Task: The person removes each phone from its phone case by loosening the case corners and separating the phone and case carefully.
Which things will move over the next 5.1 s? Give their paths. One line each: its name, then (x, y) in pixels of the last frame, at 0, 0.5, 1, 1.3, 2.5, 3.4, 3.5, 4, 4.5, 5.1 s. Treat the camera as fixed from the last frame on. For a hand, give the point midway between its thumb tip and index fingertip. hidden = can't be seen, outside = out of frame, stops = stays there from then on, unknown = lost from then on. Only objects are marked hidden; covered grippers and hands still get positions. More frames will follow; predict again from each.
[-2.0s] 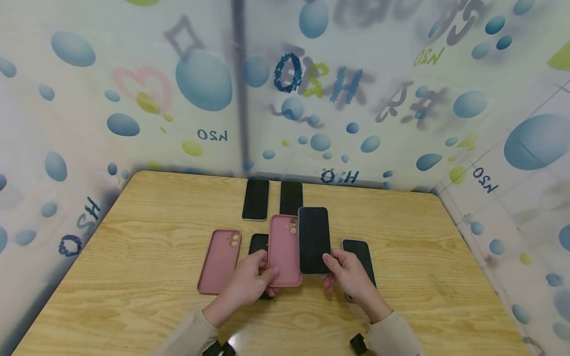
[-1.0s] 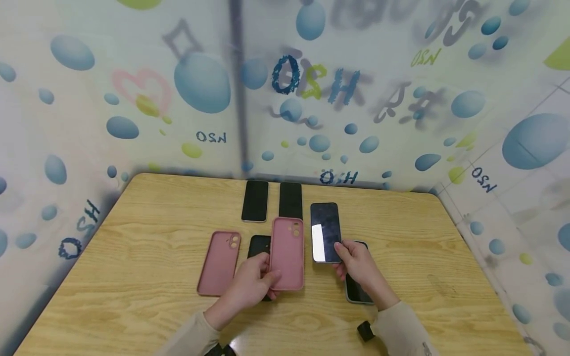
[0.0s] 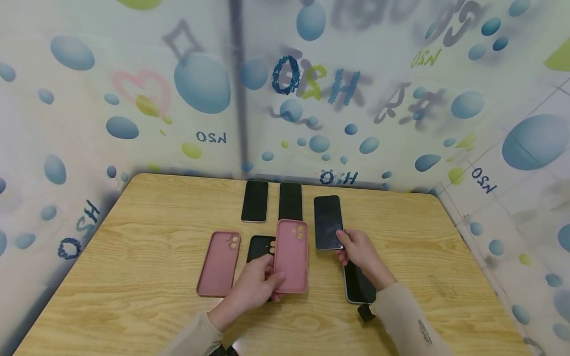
black-screen phone with teal edge: (329, 222) (328, 218) (328, 216) (328, 213) (325, 205) stops
pink phone case: (291, 256) (292, 256) (293, 258) (294, 259) (296, 261) (296, 263) (296, 263) (297, 262) (297, 262) (301, 267)
left hand: (280, 273) (281, 274) (281, 275) (282, 276) (284, 279) (284, 280) (284, 280) (284, 279) (286, 279) (291, 284)
right hand: (332, 237) (332, 233) (331, 229) (330, 226) (327, 215) (329, 221) (330, 220) (336, 215) (333, 224) (336, 237)

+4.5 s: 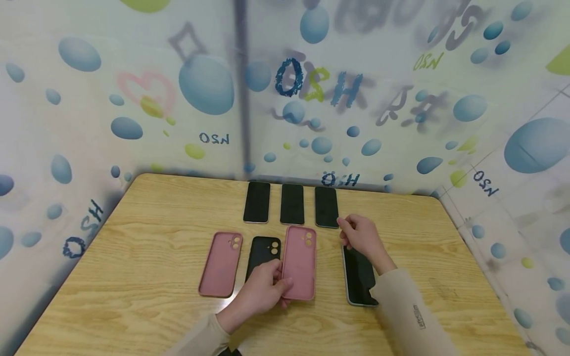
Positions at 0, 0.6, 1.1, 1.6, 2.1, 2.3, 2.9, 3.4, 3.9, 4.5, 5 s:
pink phone case: (299, 263) (305, 267) stops
left hand: (288, 279) (293, 285) (297, 289) (295, 290) (291, 283) (289, 282) (294, 274) stops
right hand: (335, 225) (338, 239) (338, 240) (338, 240) (340, 241) (344, 241) (359, 250) (363, 257) (358, 266) (357, 266) (360, 257)

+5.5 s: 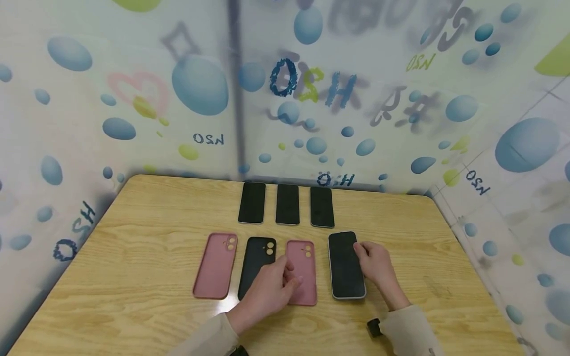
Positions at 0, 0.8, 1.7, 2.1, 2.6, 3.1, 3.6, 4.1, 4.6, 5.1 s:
black phone: (346, 265) (323, 261) (314, 260) (317, 262) (317, 263) (315, 262) (317, 261) (311, 260) (307, 254) (305, 252)
light blue phone case: (346, 265) (323, 261) (314, 260) (317, 262) (317, 263) (315, 262) (317, 261) (311, 260) (307, 254) (305, 252)
left hand: (294, 276) (305, 280) (304, 282) (307, 286) (306, 285) (302, 282) (301, 280) (297, 277) (293, 269) (290, 265)
right hand: (351, 248) (329, 245) (322, 239) (325, 237) (328, 239) (326, 235) (326, 231) (321, 234) (304, 256) (301, 267)

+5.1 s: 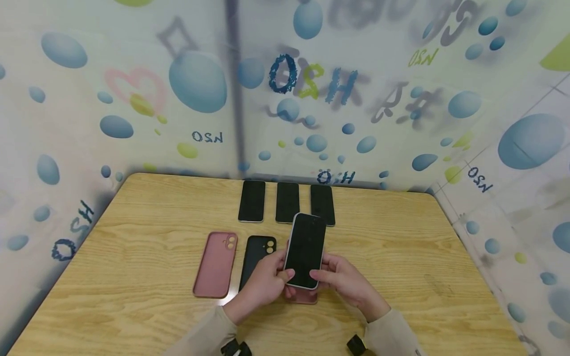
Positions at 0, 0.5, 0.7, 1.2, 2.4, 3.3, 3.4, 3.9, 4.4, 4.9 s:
black phone: (305, 251) (306, 251) (306, 251) (307, 252) (304, 251) (305, 252) (304, 252) (306, 250) (315, 248) (327, 242)
light blue phone case: (305, 251) (306, 251) (306, 251) (307, 252) (304, 251) (305, 252) (304, 252) (304, 250) (294, 248) (302, 250)
right hand: (302, 266) (302, 272) (301, 271) (304, 274) (307, 273) (302, 273) (300, 269) (303, 266) (313, 263) (329, 257)

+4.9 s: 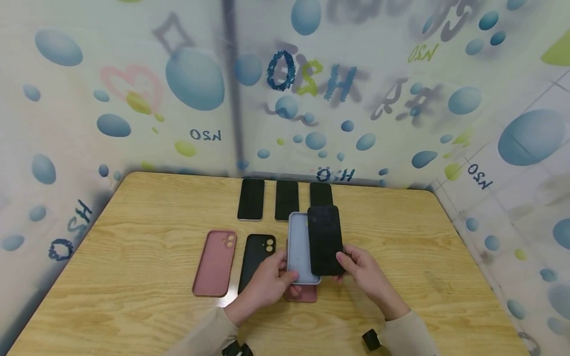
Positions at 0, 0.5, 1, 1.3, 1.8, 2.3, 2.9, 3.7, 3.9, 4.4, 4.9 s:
black phone: (326, 240) (343, 229) (349, 224) (351, 220) (356, 214) (357, 210) (357, 210) (356, 207) stops
light blue phone case: (301, 248) (307, 251) (311, 253) (314, 254) (318, 257) (324, 260) (328, 262) (328, 263) stops
left hand: (293, 267) (295, 269) (298, 273) (302, 274) (305, 277) (311, 280) (316, 281) (316, 282) (316, 283) stops
right hand: (329, 256) (345, 240) (351, 238) (356, 236) (359, 227) (360, 220) (360, 216) (359, 214) (359, 214) (361, 218) (367, 217)

